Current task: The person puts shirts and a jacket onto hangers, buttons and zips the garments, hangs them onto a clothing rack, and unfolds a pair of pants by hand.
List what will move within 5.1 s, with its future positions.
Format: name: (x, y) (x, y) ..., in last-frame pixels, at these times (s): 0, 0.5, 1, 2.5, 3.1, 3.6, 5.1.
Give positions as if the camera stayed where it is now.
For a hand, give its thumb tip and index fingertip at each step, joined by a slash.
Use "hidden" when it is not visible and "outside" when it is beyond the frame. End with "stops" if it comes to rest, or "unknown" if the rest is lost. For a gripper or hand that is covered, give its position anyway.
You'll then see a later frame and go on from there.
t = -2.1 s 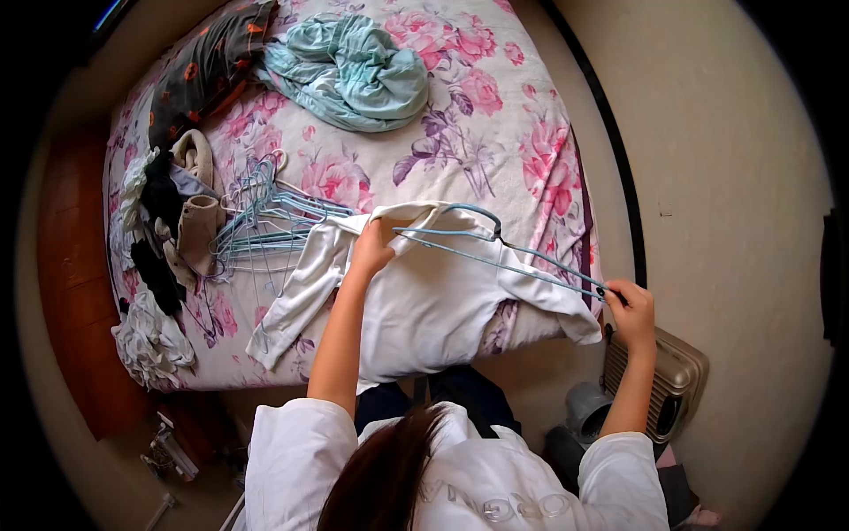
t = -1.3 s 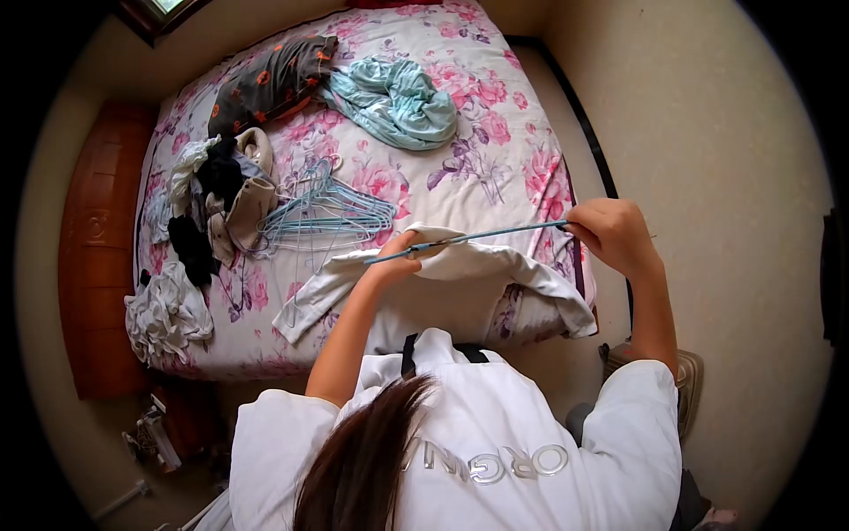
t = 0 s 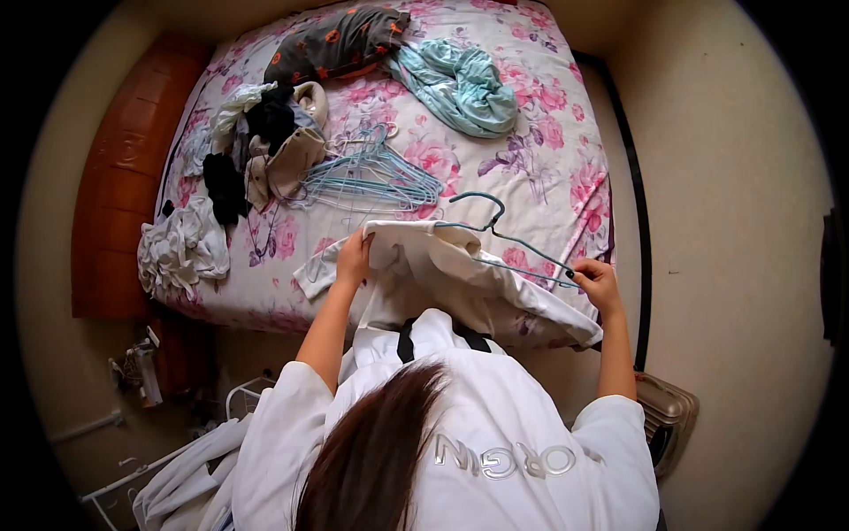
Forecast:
white long-sleeved top: (431, 272) (427, 286) (448, 291) (405, 268) (438, 281) (430, 279) (347, 276)
teal hanger: (491, 236) (497, 264) (480, 261) (403, 219) (383, 233) (395, 238) (329, 203)
left hand: (372, 238)/(368, 228) (381, 248)/(376, 223) (445, 260)/(431, 252) (392, 234)/(391, 228) (386, 254)/(380, 249) (387, 259)/(378, 255) (284, 235)/(280, 234)
right hand: (571, 276)/(572, 274) (560, 287)/(566, 293) (535, 286)/(542, 291) (430, 294)/(434, 278) (511, 277)/(513, 270) (487, 283)/(494, 280) (422, 244)/(434, 245)

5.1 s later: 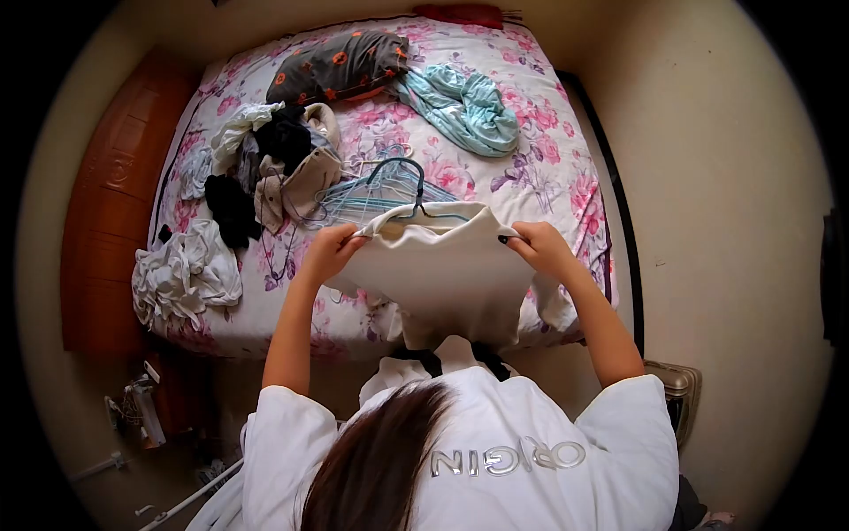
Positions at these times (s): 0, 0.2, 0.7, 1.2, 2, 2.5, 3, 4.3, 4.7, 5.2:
white long-sleeved top: (438, 276) (415, 262) (333, 245) (291, 297) (228, 396) (176, 462) (165, 509) (210, 511) stops
teal hanger: (418, 208) (356, 189) (232, 210) (176, 312) (136, 482) (122, 505) hidden hidden hidden hidden
left hand: (362, 241)/(355, 241) (322, 225)/(313, 222) (204, 269)/(205, 275) (176, 359)/(178, 354) (168, 479)/(157, 485) (170, 476)/(154, 494) (153, 483)/(144, 501) (188, 475)/(184, 489) (213, 451)/(206, 454) (209, 404)/(202, 402)
right hand: (509, 242)/(515, 243) (485, 209)/(492, 211) (415, 179)/(432, 165) (313, 239)/(330, 228) (165, 396)/(172, 389) (131, 450)/(137, 447) (122, 525)/(124, 516) outside (176, 511)/(158, 512) (268, 337)/(261, 315)

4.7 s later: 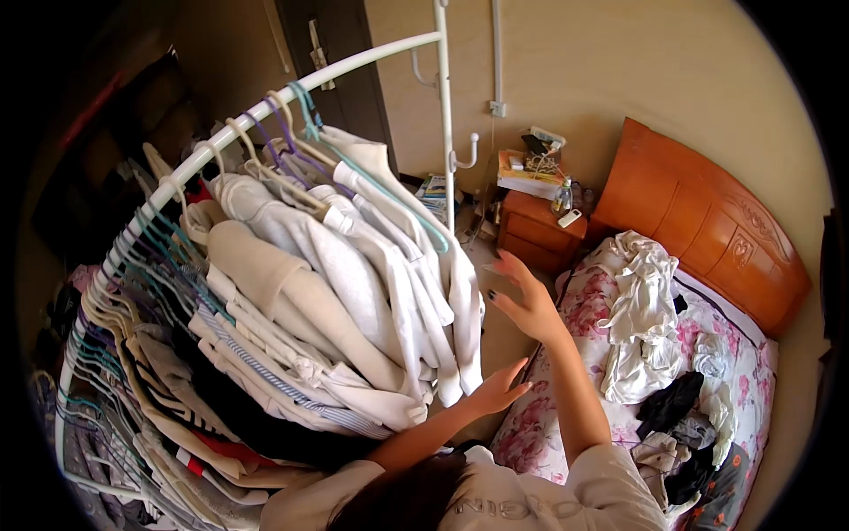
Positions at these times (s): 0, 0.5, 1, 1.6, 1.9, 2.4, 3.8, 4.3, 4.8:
white short-sleeved collared blouse: (639, 299) (639, 299) (639, 299) (642, 302) (639, 309) (654, 325) (576, 470) (576, 483) (593, 507)
left hand: (528, 387)/(524, 360) (565, 393)/(566, 372) (594, 388)/(599, 371) (577, 343)/(575, 336) (566, 343)/(561, 341) (595, 339)/(593, 334) (607, 438)/(618, 436) (600, 456)/(606, 447) (620, 506)/(618, 501)
right hand: (498, 299)/(506, 253) (573, 463)/(591, 458) (573, 428)/(590, 427) (650, 329)/(670, 324) (664, 326)/(665, 324) (671, 379)/(670, 379) outside outside outside

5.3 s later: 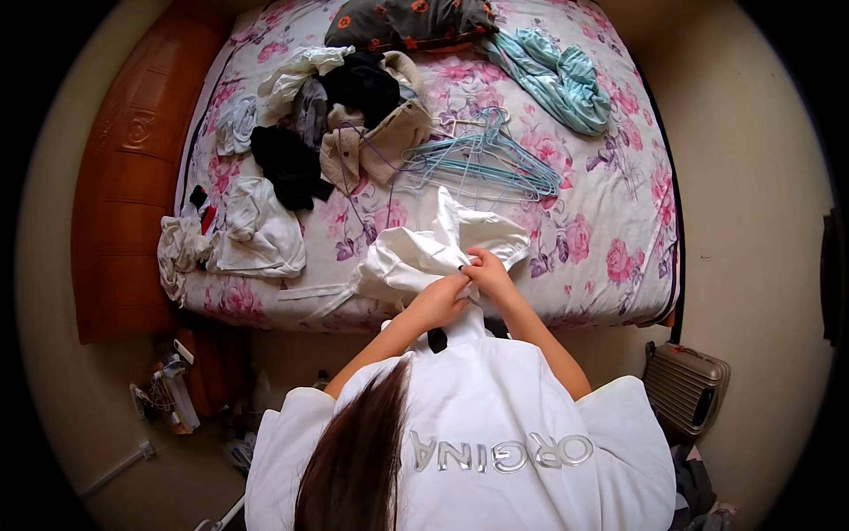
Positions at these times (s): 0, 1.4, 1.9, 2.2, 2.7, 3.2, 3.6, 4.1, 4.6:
white short-sleeved collared blouse: (438, 252) (584, 268) (555, 216) (552, 221) (540, 276) (563, 294) (637, 317) (589, 253) (573, 253)
left hand: (468, 302)/(473, 280) (543, 198)/(548, 165) (465, 110)/(483, 81) (445, 126)/(456, 104) (439, 211)/(438, 199) (457, 227)/(456, 212) (584, 256)/(584, 240) (564, 183)/(550, 163) (522, 259)/(512, 255)
right hand: (462, 267)/(462, 253) (718, 303)/(720, 286) (719, 266)/(722, 252) (695, 278)/(716, 271) (681, 315)/(687, 310) (684, 354)/(690, 351) (736, 363)/(739, 361) (665, 218)/(668, 213) (636, 273)/(645, 270)

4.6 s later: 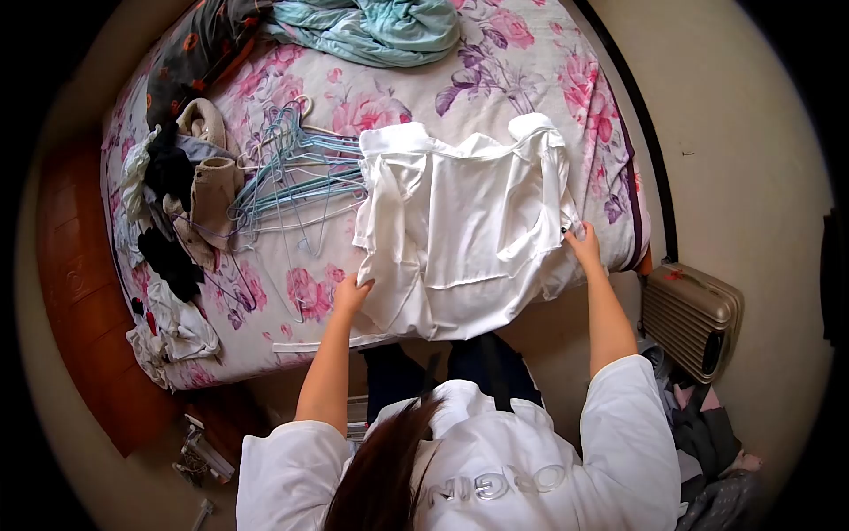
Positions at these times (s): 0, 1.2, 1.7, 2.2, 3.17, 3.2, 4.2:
thin pale blue hanger: (292, 175) (284, 218) (207, 225) (380, 221) (486, 212) (484, 210) (458, 210)
left hand: (372, 284)/(362, 280) (308, 305)/(310, 307) (281, 365)/(300, 375) (423, 306)/(436, 308) (367, 219)/(367, 222) stops
right hand: (565, 232)/(583, 220) (456, 320)/(465, 292) (408, 307)/(399, 303) (489, 300)/(479, 305) (581, 249)/(576, 256) (578, 246)/(574, 253) (564, 222)/(560, 231)

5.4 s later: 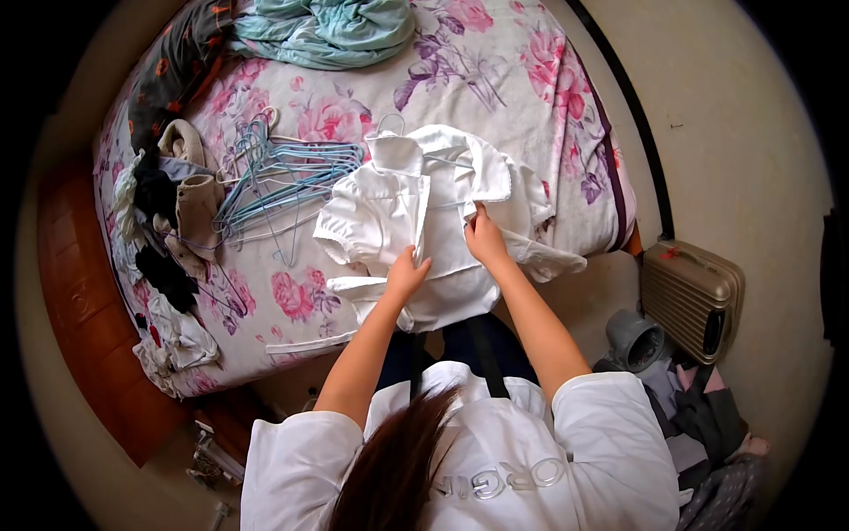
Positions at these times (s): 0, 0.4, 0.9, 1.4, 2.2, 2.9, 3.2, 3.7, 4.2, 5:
white short-sleeved collared blouse: (444, 228) (443, 231) (433, 230) (425, 242) (414, 279) (402, 312) (394, 359) (434, 241) stops
thin pale blue hanger: (418, 154) (418, 154) (408, 160) (402, 178) (397, 268) (393, 397) (443, 427) (408, 162) stops
left hand: (426, 260)/(412, 247) (428, 184)/(412, 163) (364, 173)/(369, 159) (317, 215)/(314, 212) (282, 290)/(248, 268) (340, 429)/(285, 427) (361, 465)/(322, 462) (405, 241)/(391, 216) (415, 213)/(410, 217) (414, 214)/(414, 209)
right hand: (469, 226)/(474, 214) (486, 173)/(502, 149) (482, 170)/(465, 152) (477, 191)/(482, 184) (540, 299)/(555, 290) (544, 397)/(552, 378) (583, 414)/(575, 394) (481, 168)/(491, 148) (446, 212)/(449, 202) (425, 210)/(425, 207)

